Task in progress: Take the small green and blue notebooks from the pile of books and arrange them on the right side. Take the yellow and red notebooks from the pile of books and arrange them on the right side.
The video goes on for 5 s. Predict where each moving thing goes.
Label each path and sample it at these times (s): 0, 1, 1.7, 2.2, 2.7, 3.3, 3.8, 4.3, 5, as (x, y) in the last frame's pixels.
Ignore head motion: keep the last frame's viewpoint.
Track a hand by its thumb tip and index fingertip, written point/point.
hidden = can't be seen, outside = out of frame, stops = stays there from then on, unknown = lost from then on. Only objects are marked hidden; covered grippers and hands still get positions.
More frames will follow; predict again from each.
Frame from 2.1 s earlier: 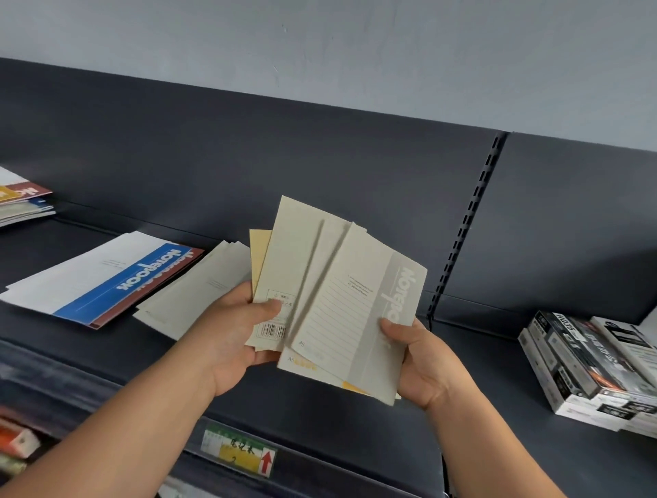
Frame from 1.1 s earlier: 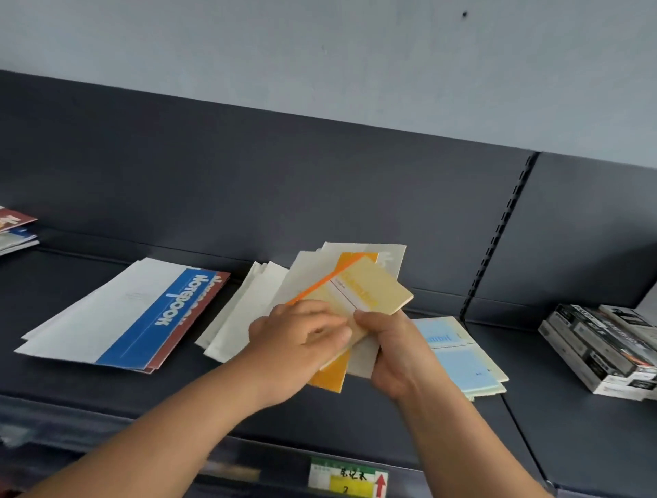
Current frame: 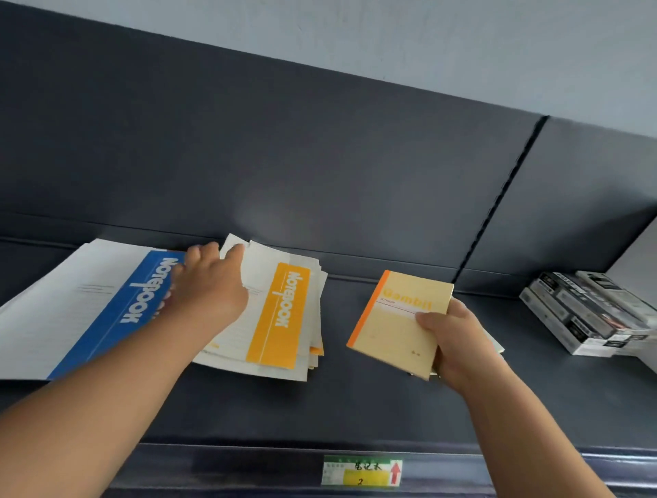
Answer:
white notebook with yellow band: (257, 308) (251, 292) stops
small yellow Gambit notebook: (402, 323) (433, 333) hidden hidden hidden hidden hidden hidden hidden
left hand: (239, 284)/(236, 244) (486, 356)/(419, 296) outside unknown
right hand: (419, 321)/(412, 300) (453, 315)/(450, 296) (44, 384)/(71, 318) outside outside outside outside outside outside

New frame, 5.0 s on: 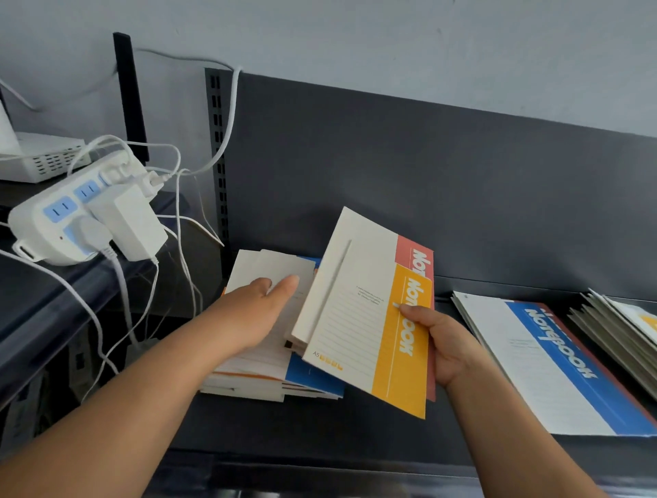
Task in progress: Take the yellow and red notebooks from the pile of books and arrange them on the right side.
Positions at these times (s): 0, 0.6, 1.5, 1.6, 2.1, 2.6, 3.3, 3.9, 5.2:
white notebook with yellow band: (372, 327) (446, 319) (560, 348) (606, 368) outside outside outside outside outside
white notebook with red band: (364, 300) (440, 292) (544, 310) (579, 324) outside outside outside outside (589, 333)
small cream Gambit notebook: hidden (377, 369) (358, 344) stops
left hand: (295, 271)/(277, 275) (418, 259)/(418, 291) (547, 327)/(545, 335) (599, 363)/(578, 353) outside outside outside outside (510, 346)/(493, 322)
right hand: (393, 312)/(387, 307) (465, 310)/(461, 305) (574, 331)/(559, 320) (615, 345)/(597, 331) outside outside outside outside (636, 324)/(617, 316)

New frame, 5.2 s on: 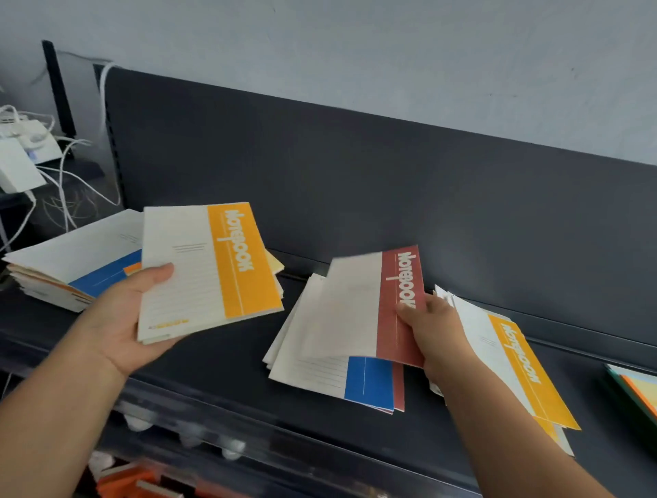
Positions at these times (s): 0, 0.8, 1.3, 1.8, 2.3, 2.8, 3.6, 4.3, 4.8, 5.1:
white notebook with red band: (368, 308) (367, 346) stops
white notebook with yellow band: (205, 269) (470, 326) outside (601, 356) (589, 372) stops
small yellow Gambit notebook: (272, 263) (385, 318) (557, 378) (462, 320) (538, 330) outside outside stops
white notebook with grey band: hidden (382, 267) (506, 308) (405, 283) (467, 285) (578, 344) (632, 380) (606, 378) (649, 376) outside
white notebook with grey band: hidden hidden hidden (407, 278) (464, 273) (572, 302) (651, 308) (594, 326) (625, 318) (647, 355)
small cream Gambit notebook: hidden hidden hidden hidden hidden hidden outside (599, 387) (635, 360) outside
left hand: (179, 266)/(196, 255) (399, 293)/(427, 297) (551, 360)/(551, 350) (449, 321)/(446, 306) (514, 326)/(512, 312) (606, 336)/(615, 338) (654, 359)/(654, 364) (612, 342)/(599, 335) (634, 343)/(630, 330) (633, 360)/(638, 351)
right hand: (399, 300)/(398, 296) (469, 322)/(473, 325) (630, 367)/(628, 363) (577, 344)/(576, 341) (592, 328)/(558, 341) outside outside outside/(647, 367) outside outside

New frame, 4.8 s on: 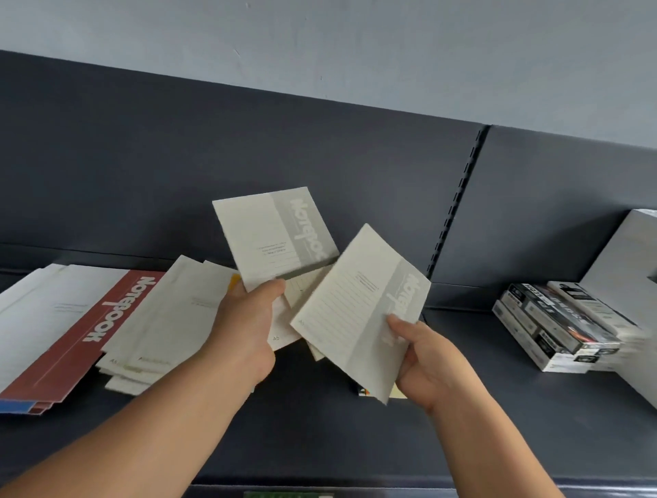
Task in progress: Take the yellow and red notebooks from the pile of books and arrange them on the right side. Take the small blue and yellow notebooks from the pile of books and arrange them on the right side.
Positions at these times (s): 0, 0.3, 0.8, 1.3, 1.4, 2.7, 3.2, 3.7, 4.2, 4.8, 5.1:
white notebook with grey band: (361, 310) (423, 305) (402, 325) (331, 291) (304, 293) (226, 308) stops
white notebook with grey band: (277, 257) (305, 291) (266, 303) (181, 317) (182, 321) hidden hidden hidden hidden hidden hidden
small cream Gambit notebook: (308, 298) (398, 354) (403, 380) (387, 351) stops
left hand: (288, 281)/(283, 269) (289, 298)/(298, 288) (237, 315)/(247, 303) (141, 313)/(143, 293) (137, 318)/(131, 284) outside unknown
right hand: (382, 321)/(380, 307) (443, 313)/(446, 310) (424, 314)/(433, 321) (355, 278)/(353, 280) (327, 285)/(325, 286) (45, 357)/(63, 318) outside outside outside outside outside

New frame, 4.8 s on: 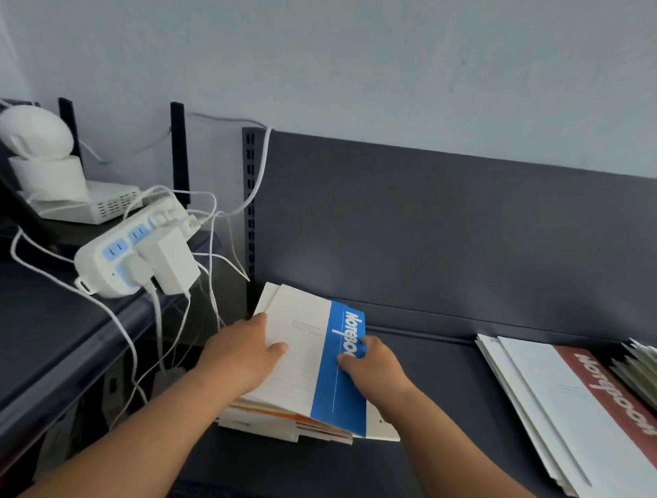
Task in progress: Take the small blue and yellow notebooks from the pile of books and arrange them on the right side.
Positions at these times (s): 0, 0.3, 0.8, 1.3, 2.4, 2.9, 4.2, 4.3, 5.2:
white notebook with blue band: (308, 354) (313, 355) (315, 349) (318, 351) (334, 320) (373, 318) (645, 370) (626, 395) outside
white notebook with blue band: hidden hidden hidden hidden hidden hidden (525, 381) (515, 375) (579, 351)
small yellow Gambit notebook: hidden hidden hidden hidden (353, 391) (405, 412) (594, 456) (582, 450) (636, 467)
bunch of yellow and white notebooks: hidden hidden hidden hidden (260, 334) (348, 401) (538, 476) (527, 469) (584, 462)
left hand: (285, 337)/(269, 322) (286, 337)/(272, 307) (269, 325)/(277, 292) (265, 329)/(271, 311) (270, 279)/(287, 312) (352, 336)/(355, 318) (518, 400)/(500, 369) (511, 395)/(485, 361) (585, 408)/(556, 351)
right hand: (342, 352)/(354, 344) (339, 351)/(353, 338) (348, 347)/(365, 326) (345, 350)/(349, 351) (353, 336)/(357, 330) (412, 337)/(412, 346) outside (654, 410)/(651, 414) (623, 399)/(614, 378)

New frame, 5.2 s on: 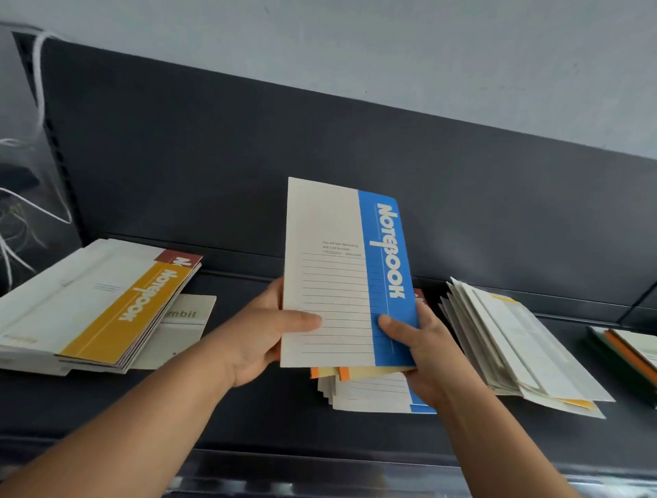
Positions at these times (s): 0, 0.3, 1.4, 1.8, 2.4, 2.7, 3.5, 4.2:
white notebook with blue band: (347, 277) (349, 274) (368, 290) (354, 281) (387, 343) (386, 333) stops
small yellow Gambit notebook: (364, 372) (363, 369) (361, 371) (335, 364) (299, 310) (326, 322) (538, 369) outside
bunch of yellow and white notebooks: (323, 372) (320, 366) (294, 298) (279, 293) (275, 253) (305, 255) (534, 301) outside
left hand: (323, 324)/(321, 276) (326, 331)/(317, 271) (314, 328)/(299, 281) (303, 321)/(285, 274) (268, 300)/(261, 256) (295, 307)/(292, 264) (512, 357)/(512, 322) outside
right hand: (375, 317)/(382, 302) (373, 317)/(389, 303) (394, 322)/(393, 315) (378, 317)/(381, 311) (413, 359)/(435, 341) (388, 310)/(375, 321) (570, 388)/(567, 367) outside

